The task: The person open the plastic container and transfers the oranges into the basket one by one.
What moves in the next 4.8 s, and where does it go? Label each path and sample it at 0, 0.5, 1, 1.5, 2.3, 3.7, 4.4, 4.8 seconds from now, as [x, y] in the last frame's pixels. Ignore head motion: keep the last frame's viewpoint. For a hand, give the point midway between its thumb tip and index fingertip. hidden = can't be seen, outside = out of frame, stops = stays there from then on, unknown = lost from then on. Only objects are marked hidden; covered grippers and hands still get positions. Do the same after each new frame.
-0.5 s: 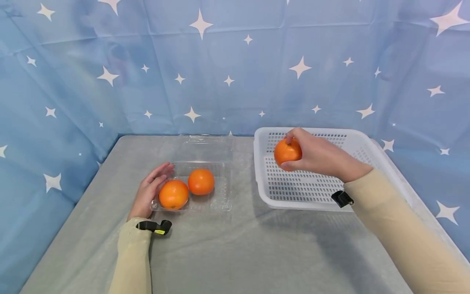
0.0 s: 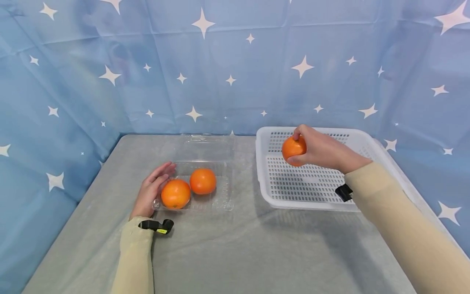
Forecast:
orange: [295, 151] [299, 150] [306, 152] [311, 158] stops
right hand: [298, 152] [303, 150] [309, 149] [314, 155] [315, 158] [316, 156] [317, 152] [308, 147]

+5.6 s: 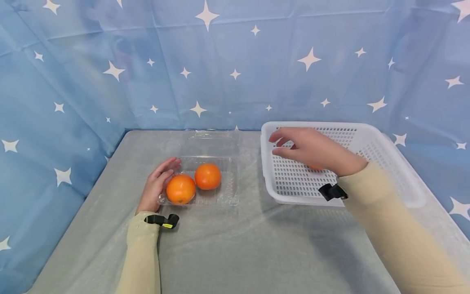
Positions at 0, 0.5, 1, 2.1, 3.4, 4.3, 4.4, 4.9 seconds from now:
right hand: [277, 149] [255, 160] [235, 166] [221, 169] [223, 167] [214, 177] stops

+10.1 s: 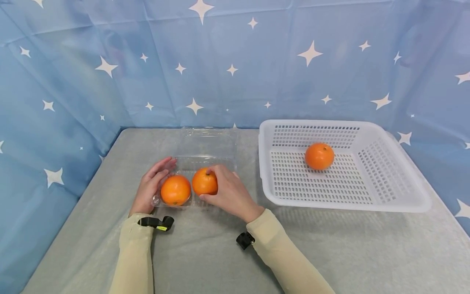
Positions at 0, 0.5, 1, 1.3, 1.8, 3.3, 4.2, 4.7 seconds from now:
orange: [206, 182] [206, 180] [208, 178] [207, 176] [207, 173] [221, 161] [225, 159] [228, 156]
right hand: [209, 185] [210, 182] [211, 179] [211, 178] [211, 176] [226, 164] [230, 161] [234, 160]

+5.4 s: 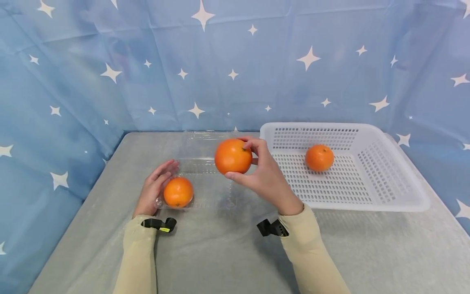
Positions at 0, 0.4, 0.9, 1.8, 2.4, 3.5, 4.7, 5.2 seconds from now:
orange: [234, 158] [241, 154] [253, 151] [267, 155] [279, 155] [306, 147] [329, 142] [337, 145]
right hand: [241, 162] [249, 160] [255, 152] [266, 157] [279, 156] [306, 148] [328, 142] [337, 145]

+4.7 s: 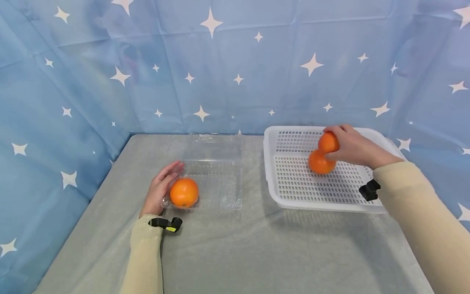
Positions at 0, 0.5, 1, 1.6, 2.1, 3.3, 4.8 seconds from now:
orange: [331, 145] [340, 148] [343, 157] [340, 159] stops
right hand: [331, 144] [339, 148] [343, 157] [337, 159] [334, 163] [332, 160] [334, 142]

